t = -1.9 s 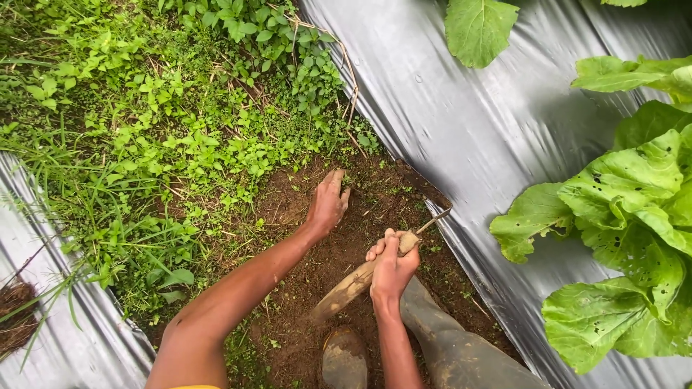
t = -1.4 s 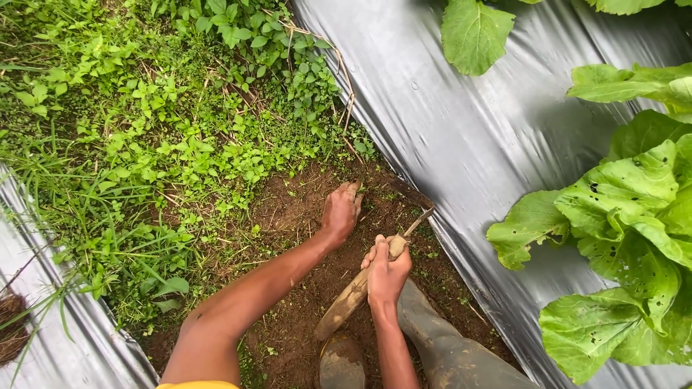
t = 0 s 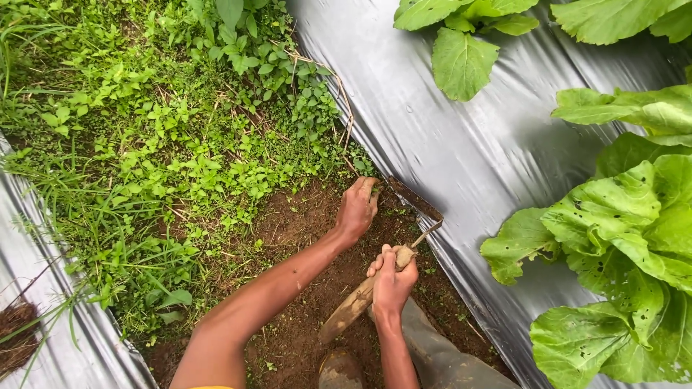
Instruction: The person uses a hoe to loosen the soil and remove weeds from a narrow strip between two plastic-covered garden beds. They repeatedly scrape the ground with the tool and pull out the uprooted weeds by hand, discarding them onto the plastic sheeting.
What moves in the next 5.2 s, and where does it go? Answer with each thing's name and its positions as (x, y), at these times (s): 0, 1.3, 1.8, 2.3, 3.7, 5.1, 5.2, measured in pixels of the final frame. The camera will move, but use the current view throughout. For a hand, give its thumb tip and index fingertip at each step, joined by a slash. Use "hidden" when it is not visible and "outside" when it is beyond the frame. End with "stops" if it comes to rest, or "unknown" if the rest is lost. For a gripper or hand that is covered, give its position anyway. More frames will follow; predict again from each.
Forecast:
small hoe with wooden handle: (396, 263) (394, 222) (415, 221) (409, 217) (408, 213) (357, 262) (350, 265)
long thin dry twig: (344, 95) (344, 95) (344, 95) (344, 95) (342, 86) (269, 174) (284, 173)
left hand: (377, 206)/(380, 191) (338, 181)/(336, 171) (376, 182)/(366, 168) (357, 179)/(353, 165) (357, 156)/(343, 147) (303, 268)/(304, 276) (328, 277)/(325, 280)
right hand: (388, 252)/(388, 254) (384, 207)/(385, 211) (404, 210)/(405, 213) (396, 208)/(400, 210) (392, 204)/(397, 206) (348, 249)/(348, 254) (342, 254)/(341, 262)

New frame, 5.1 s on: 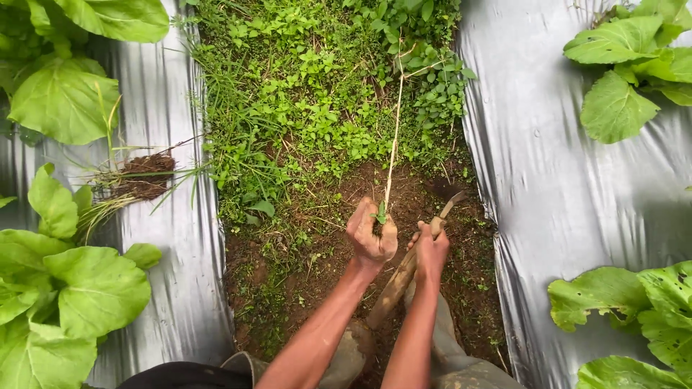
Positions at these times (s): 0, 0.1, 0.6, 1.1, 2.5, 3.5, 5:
small hoe with wooden handle: (426, 240) (416, 241) (408, 251) (408, 251) (408, 251) (407, 254) (426, 217)
long thin dry twig: (396, 130) (411, 133) (402, 137) (377, 138) (337, 272) (284, 226) (284, 226)
left hand: (387, 218)/(384, 225) (406, 234)/(402, 236) (391, 223)/(378, 236) (384, 181)/(387, 188) (319, 188)/(325, 186) (321, 238)/(331, 226) (399, 179)/(398, 175)
right hand: (422, 226)/(419, 230) (414, 228)/(408, 235) (419, 213)/(435, 190) (386, 224)/(373, 217) (340, 247)/(334, 237) (425, 227)/(428, 225) (433, 202)/(432, 205)

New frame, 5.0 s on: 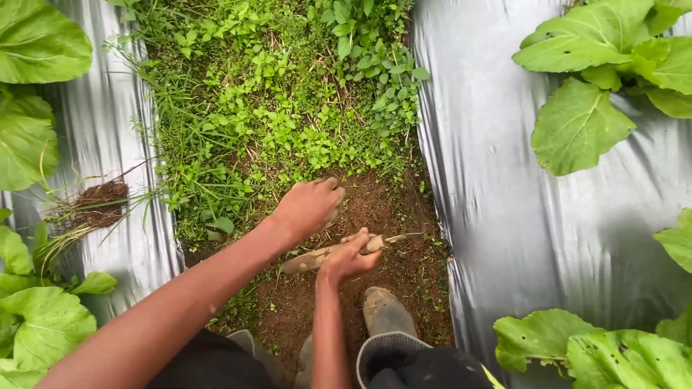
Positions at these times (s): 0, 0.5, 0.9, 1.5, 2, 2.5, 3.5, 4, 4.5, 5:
small hoe with wooden handle: (359, 247) (359, 253) (365, 237) (355, 234) (364, 224) (376, 219) (375, 222) (367, 225) stops
left hand: (333, 206)/(336, 198) (422, 182)/(427, 173) (426, 179)/(427, 179) (374, 157)/(387, 147) (381, 167)/(383, 155) (374, 180)/(383, 170) (372, 177)/(380, 170) (371, 179)/(379, 172) (369, 182)/(377, 174) (365, 185)/(372, 175)
right hand: (366, 232)/(363, 236) (357, 238)/(353, 246) (363, 233)/(365, 227) (357, 224)/(354, 223) (364, 213)/(359, 215) (377, 207)/(373, 207) (371, 213)/(368, 215) (364, 215)/(356, 220) stops

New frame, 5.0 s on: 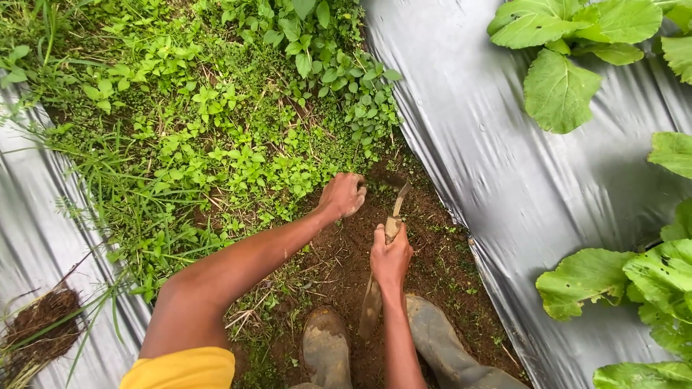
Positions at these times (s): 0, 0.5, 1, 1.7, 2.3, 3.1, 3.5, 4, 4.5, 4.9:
small hoe with wooden handle: (389, 238) (392, 241) (403, 249) (387, 236) (393, 233) (392, 228) (400, 229) (405, 227) (402, 228) (389, 229)
left hand: (362, 200)/(362, 189) (371, 195)/(359, 175) (380, 200)/(372, 183) (368, 202)/(362, 185) (373, 198)/(369, 167) (362, 187)/(359, 170) (377, 188)/(370, 179) (380, 190)/(374, 178) (370, 185)/(367, 177) (364, 183)/(364, 174)
right hand: (383, 231)/(380, 236) (386, 236)/(384, 239) (396, 242)/(391, 246) (379, 231)/(377, 235) (386, 225)/(383, 231) (383, 224)/(380, 227) (394, 221)/(390, 228) (400, 218)/(396, 225) (396, 218)/(392, 221) (383, 223)/(381, 224)

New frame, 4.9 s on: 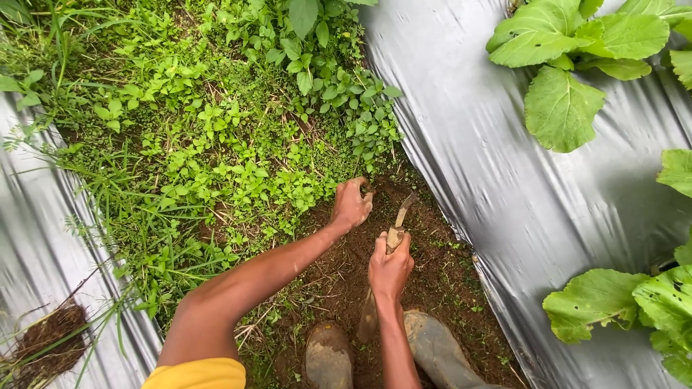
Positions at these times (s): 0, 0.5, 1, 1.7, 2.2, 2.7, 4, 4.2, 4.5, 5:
small hoe with wooden handle: (391, 246) (388, 249) (397, 253) (396, 259) (372, 267) (369, 259) (367, 260) (362, 266) (367, 266) (367, 260)
left hand: (366, 199)/(367, 189) (364, 207)/(365, 198) (357, 200)/(362, 199) (355, 203)/(363, 207) (350, 210)/(353, 207) (348, 197)/(357, 203) (334, 216)/(349, 195) (357, 227)/(363, 201) (354, 217)/(353, 199) (338, 223)/(346, 207)
right hand: (384, 241)/(383, 241) (379, 239)/(381, 246) (388, 246)/(388, 251) (387, 248)/(389, 249) (374, 254)/(372, 254) (372, 243)/(364, 246) (368, 246)/(361, 250) (363, 254)/(355, 259) (367, 255)/(362, 258) (366, 244)/(362, 248)

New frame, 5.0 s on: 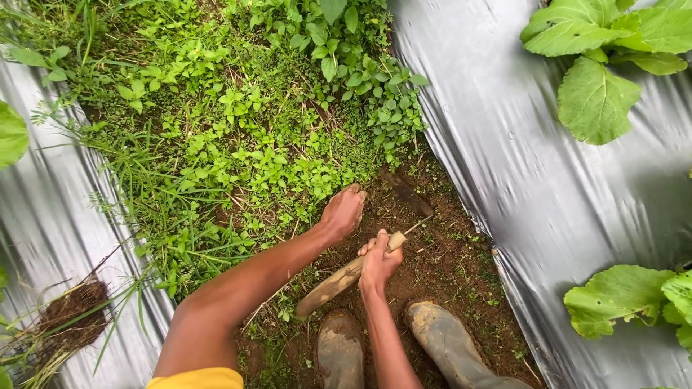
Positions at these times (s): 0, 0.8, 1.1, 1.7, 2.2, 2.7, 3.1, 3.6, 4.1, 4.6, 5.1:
small hoe with wooden handle: (385, 247) (374, 263) (384, 265) (393, 260) (392, 245) (402, 244) (408, 242) (410, 240) (427, 246) (428, 246) (377, 236)
left hand: (356, 210)/(364, 195) (351, 220)/(352, 211) (367, 222)/(376, 202) (366, 215)/(374, 211) (355, 230)/(352, 214) (354, 231)/(352, 217) (352, 235)/(352, 221) (355, 233)/(355, 222) (389, 211)/(387, 184) (352, 223)/(354, 213) (328, 234)/(333, 235)
right hand: (384, 231)/(380, 236) (373, 249)/(369, 254) (386, 250)/(380, 257) (393, 247)/(389, 251) (392, 235)/(388, 240) (399, 237)/(396, 242) (404, 231)/(401, 235) (402, 233)/(400, 236) (415, 246)/(414, 252) (414, 241)/(414, 248) (368, 221)/(368, 231)

